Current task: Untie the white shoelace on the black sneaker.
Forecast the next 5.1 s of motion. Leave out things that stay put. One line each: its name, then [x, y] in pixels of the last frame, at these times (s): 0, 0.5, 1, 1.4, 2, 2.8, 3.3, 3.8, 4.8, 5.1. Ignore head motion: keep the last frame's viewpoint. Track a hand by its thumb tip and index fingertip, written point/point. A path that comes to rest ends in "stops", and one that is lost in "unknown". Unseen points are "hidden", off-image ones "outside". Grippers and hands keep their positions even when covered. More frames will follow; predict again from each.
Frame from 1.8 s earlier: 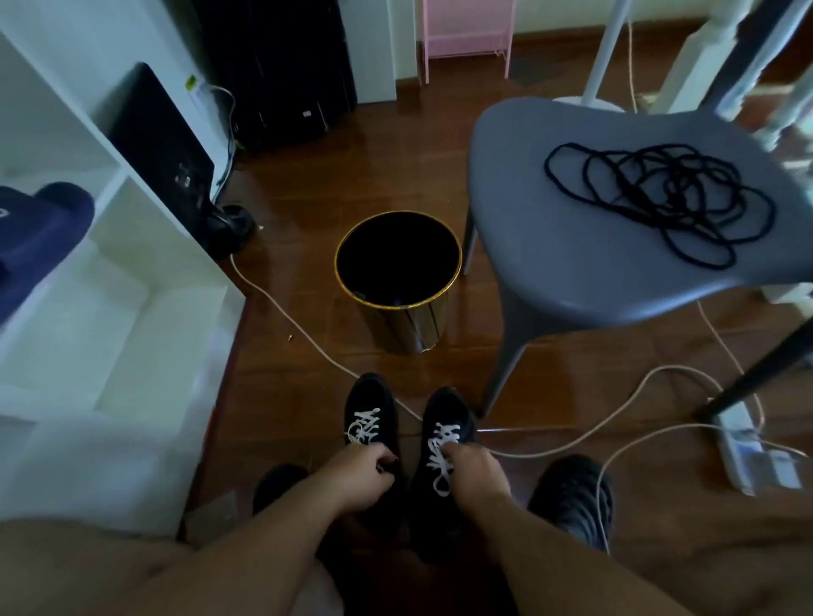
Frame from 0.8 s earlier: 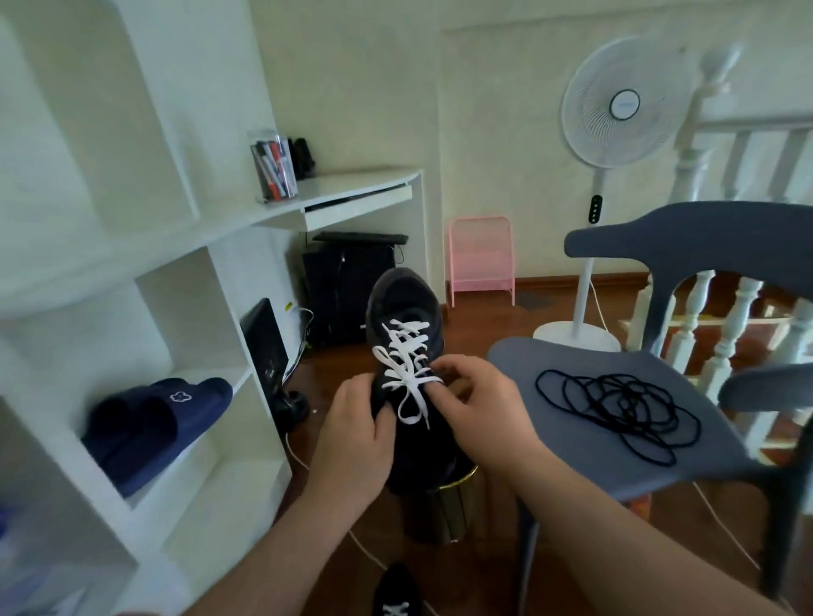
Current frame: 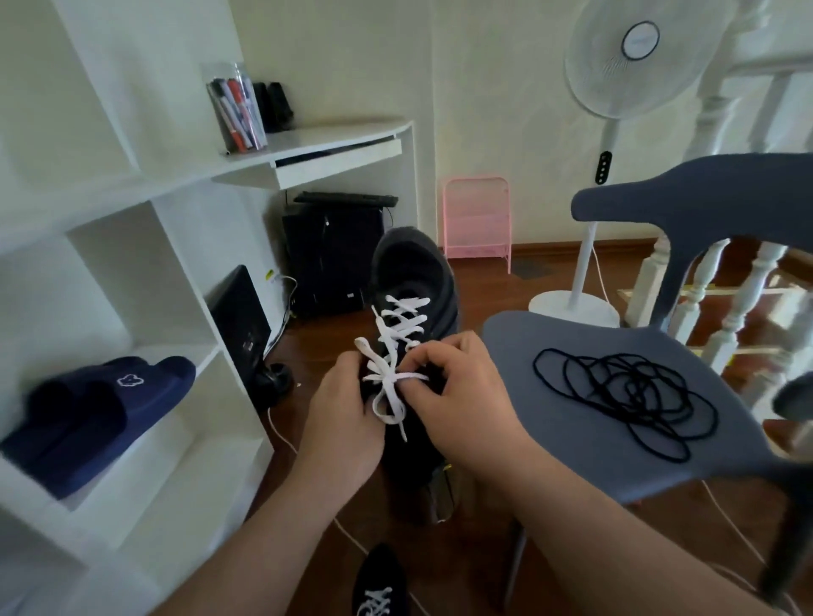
black sneaker: [412, 356] [419, 372] [402, 376] [382, 372] [397, 378] [405, 378] [418, 383] [411, 417] [414, 436] [431, 420]
white shoelace: [393, 356] [406, 369] [389, 361] [373, 361] [392, 365] [400, 361] [411, 355] [404, 376] [396, 384] [413, 387]
left hand: [387, 389]/[381, 376] [395, 398]/[388, 343] [389, 392]/[374, 353] [367, 395]/[351, 344] [381, 407]/[367, 351] [399, 409]/[379, 350] [368, 383]/[383, 377] [429, 409]/[419, 399] [426, 403]/[432, 406] [391, 437]/[385, 448]
right hand: [401, 374]/[401, 376] [412, 393]/[416, 378] [409, 367]/[400, 365] [465, 339]/[450, 347] [424, 341]/[422, 365] [415, 406]/[417, 349] [459, 381]/[450, 357] [447, 404]/[439, 410] [433, 403]/[448, 422] [461, 380]/[468, 397]

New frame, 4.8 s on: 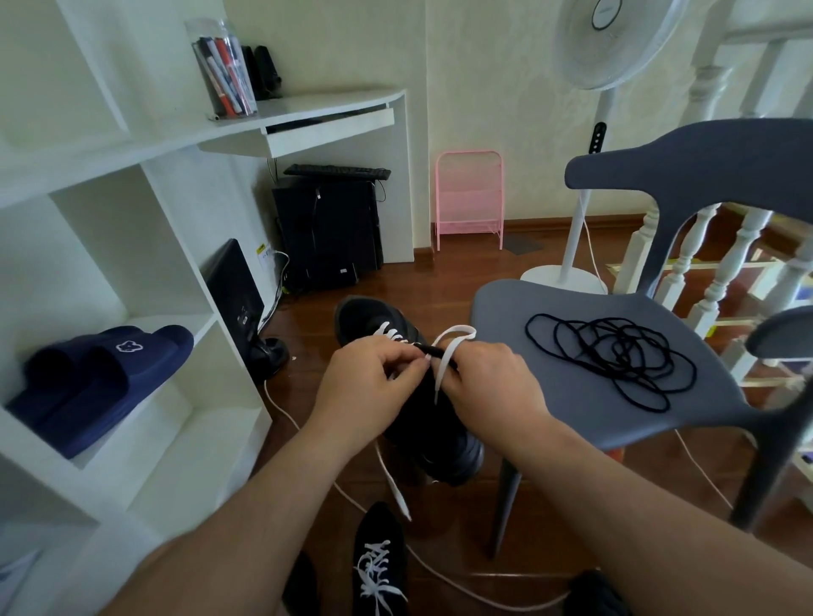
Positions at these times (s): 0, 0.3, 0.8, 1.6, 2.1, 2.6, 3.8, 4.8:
black sneaker: [414, 387] [430, 373] [424, 382] [422, 358] [404, 376] [416, 378] [404, 356] [421, 375]
white shoelace: [396, 338] [415, 337] [406, 338] [422, 313] [416, 326] [429, 326] [416, 312] [442, 336]
left hand: [425, 356]/[432, 358] [394, 384]/[388, 393] [402, 359]/[403, 374] [394, 342]/[385, 350] [380, 337]/[375, 358] [383, 336]/[378, 357] [364, 331]/[363, 327] [393, 338]/[392, 343]
right hand: [432, 357]/[446, 375] [458, 335]/[465, 352] [447, 340]/[448, 351] [460, 332]/[470, 357] [425, 355]/[415, 332] [482, 331]/[486, 344] [484, 323]/[484, 314] [452, 351]/[462, 365]

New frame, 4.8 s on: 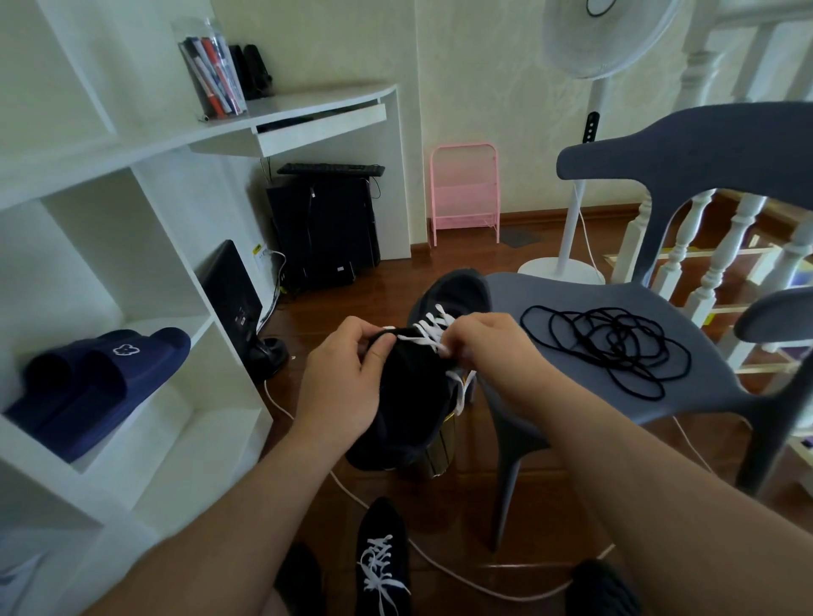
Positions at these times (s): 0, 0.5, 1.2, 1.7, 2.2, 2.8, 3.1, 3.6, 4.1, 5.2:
black sneaker: [414, 370] [411, 378] [413, 379] [410, 378] [399, 365] [402, 365] [407, 354] [415, 344] [408, 356] [396, 348]
white shoelace: [434, 330] [429, 334] [428, 332] [425, 336] [414, 321] [413, 319] [426, 314] [429, 307] [428, 319] [414, 312]
left hand: [385, 334]/[384, 338] [391, 337]/[387, 341] [399, 339]/[390, 350] [394, 338]/[388, 350] [368, 324]/[365, 336] [366, 326]/[363, 335] [373, 328]/[371, 330] [367, 319]/[367, 322] [374, 329]/[373, 332] [354, 321]/[351, 327]
right hand: [444, 345]/[455, 358] [437, 336]/[441, 353] [418, 347]/[412, 346] [442, 334]/[424, 334] [480, 330]/[493, 351] [459, 329]/[440, 300] [440, 334]/[421, 332] [460, 326]/[451, 334] [444, 334]/[437, 341] [501, 321]/[485, 316]

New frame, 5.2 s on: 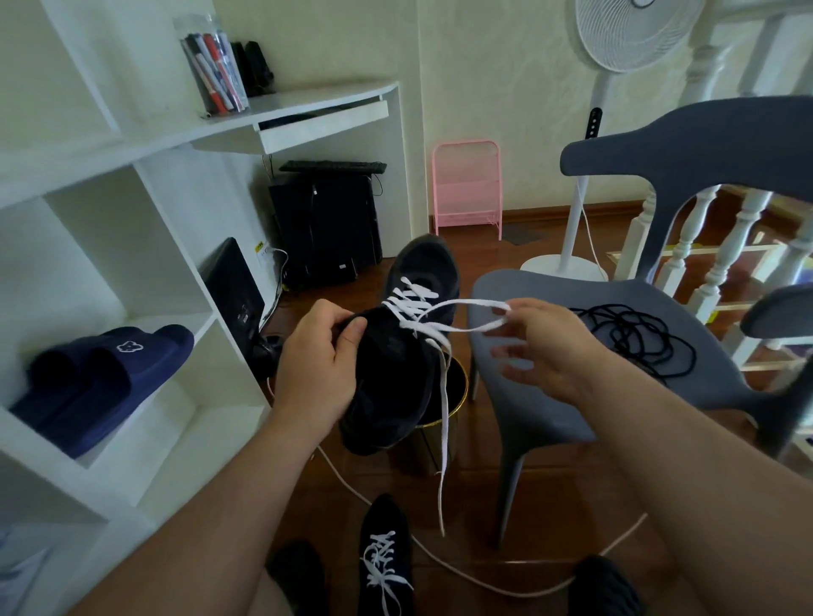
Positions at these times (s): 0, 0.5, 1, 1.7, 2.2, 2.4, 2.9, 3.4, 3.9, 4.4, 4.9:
black sneaker: [399, 344] [409, 357] [400, 340] [401, 342] [412, 338] [414, 318] [405, 347] [403, 350] [415, 352] [410, 396] [415, 366]
white shoelace: [417, 309] [430, 320] [415, 304] [415, 302] [418, 297] [412, 283] [396, 301] [395, 300] [406, 301] [403, 350] [398, 321]
left hand: [357, 318]/[355, 323] [379, 329]/[378, 333] [360, 319]/[357, 322] [360, 317]/[357, 322] [369, 314]/[371, 324] [354, 308]/[361, 313] [357, 325]/[360, 316] [351, 321]/[353, 312] [367, 325]/[367, 315] [415, 350]/[408, 344] [381, 327]/[392, 324]
right hand: [505, 317]/[488, 312] [445, 341]/[435, 336] [537, 330]/[508, 323] [504, 311]/[508, 330] [440, 324]/[471, 357] [463, 298]/[477, 334] [480, 289]/[472, 299] [491, 315]/[520, 233] [430, 337]/[458, 343] [421, 346]/[438, 367] [435, 327]/[454, 350]

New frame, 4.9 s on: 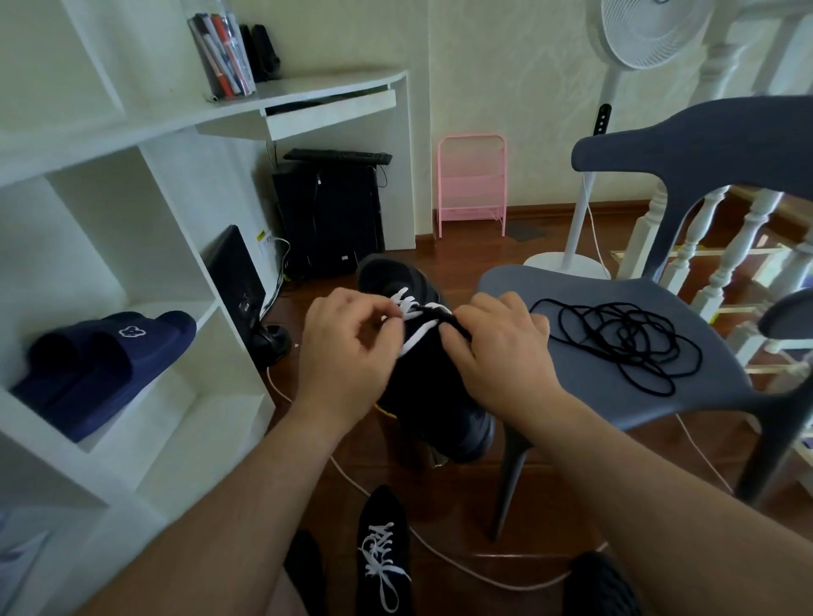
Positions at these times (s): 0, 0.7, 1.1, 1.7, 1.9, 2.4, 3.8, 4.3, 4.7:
black sneaker: [424, 358] [424, 361] [428, 341] [434, 331] [477, 298] [426, 334] [439, 346] [452, 339] [441, 341]
white shoelace: [409, 312] [402, 313] [407, 303] [415, 287] [468, 258] [404, 297] [416, 308] [429, 298] [417, 302]
left hand: [392, 318]/[403, 316] [419, 324]/[418, 326] [350, 314]/[361, 329] [361, 306]/[364, 331] [358, 307]/[371, 346] [397, 332]/[409, 316] [403, 331]/[404, 349] [362, 310]/[365, 293] [373, 313]/[377, 325]
right hand: [446, 320]/[465, 343] [444, 325]/[459, 342] [461, 310]/[472, 326] [478, 294]/[493, 317] [503, 279]/[514, 309] [459, 314]/[467, 324] [472, 316]/[492, 334] [480, 306]/[499, 331] [477, 312]/[489, 331]

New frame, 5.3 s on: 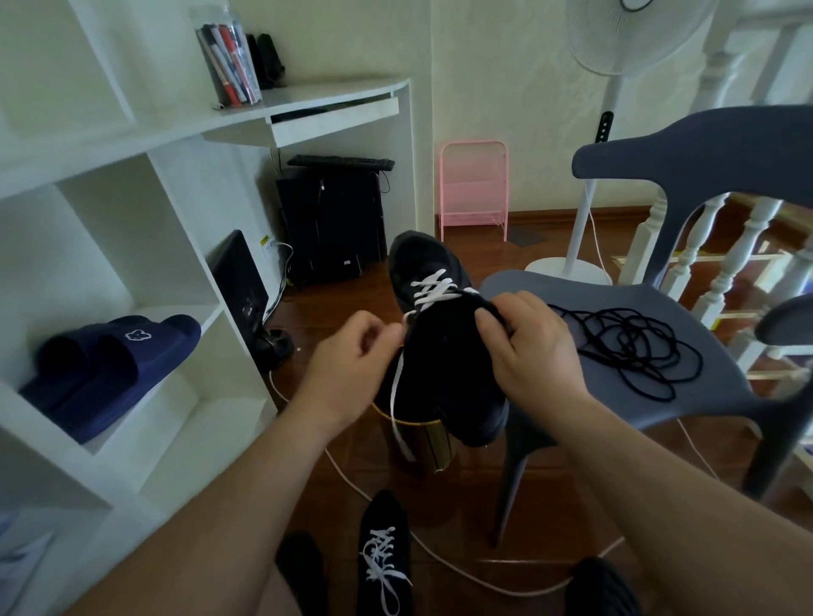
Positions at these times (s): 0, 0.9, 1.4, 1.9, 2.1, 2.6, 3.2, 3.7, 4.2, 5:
black sneaker: [450, 338] [435, 335] [423, 365] [424, 378] [424, 373] [430, 371] [432, 368] [459, 341] [440, 355] [432, 385]
white shoelace: [432, 292] [428, 290] [408, 315] [411, 326] [410, 324] [416, 323] [418, 321] [450, 295] [428, 307] [435, 332]
left hand: [398, 326]/[388, 339] [414, 331]/[399, 323] [425, 328]/[423, 329] [417, 326]/[416, 354] [419, 333]/[427, 350] [429, 332]/[433, 340] [422, 326]/[429, 345] [354, 321]/[346, 345] [433, 349]/[406, 348] [424, 333]/[415, 363]
right hand: [483, 310]/[494, 332] [474, 311]/[485, 335] [442, 333]/[462, 352] [443, 336]/[464, 358] [442, 336]/[463, 356] [453, 330]/[460, 345] [459, 328]/[479, 354] [499, 308]/[518, 339] [476, 317]/[494, 349] [437, 344]/[442, 339]

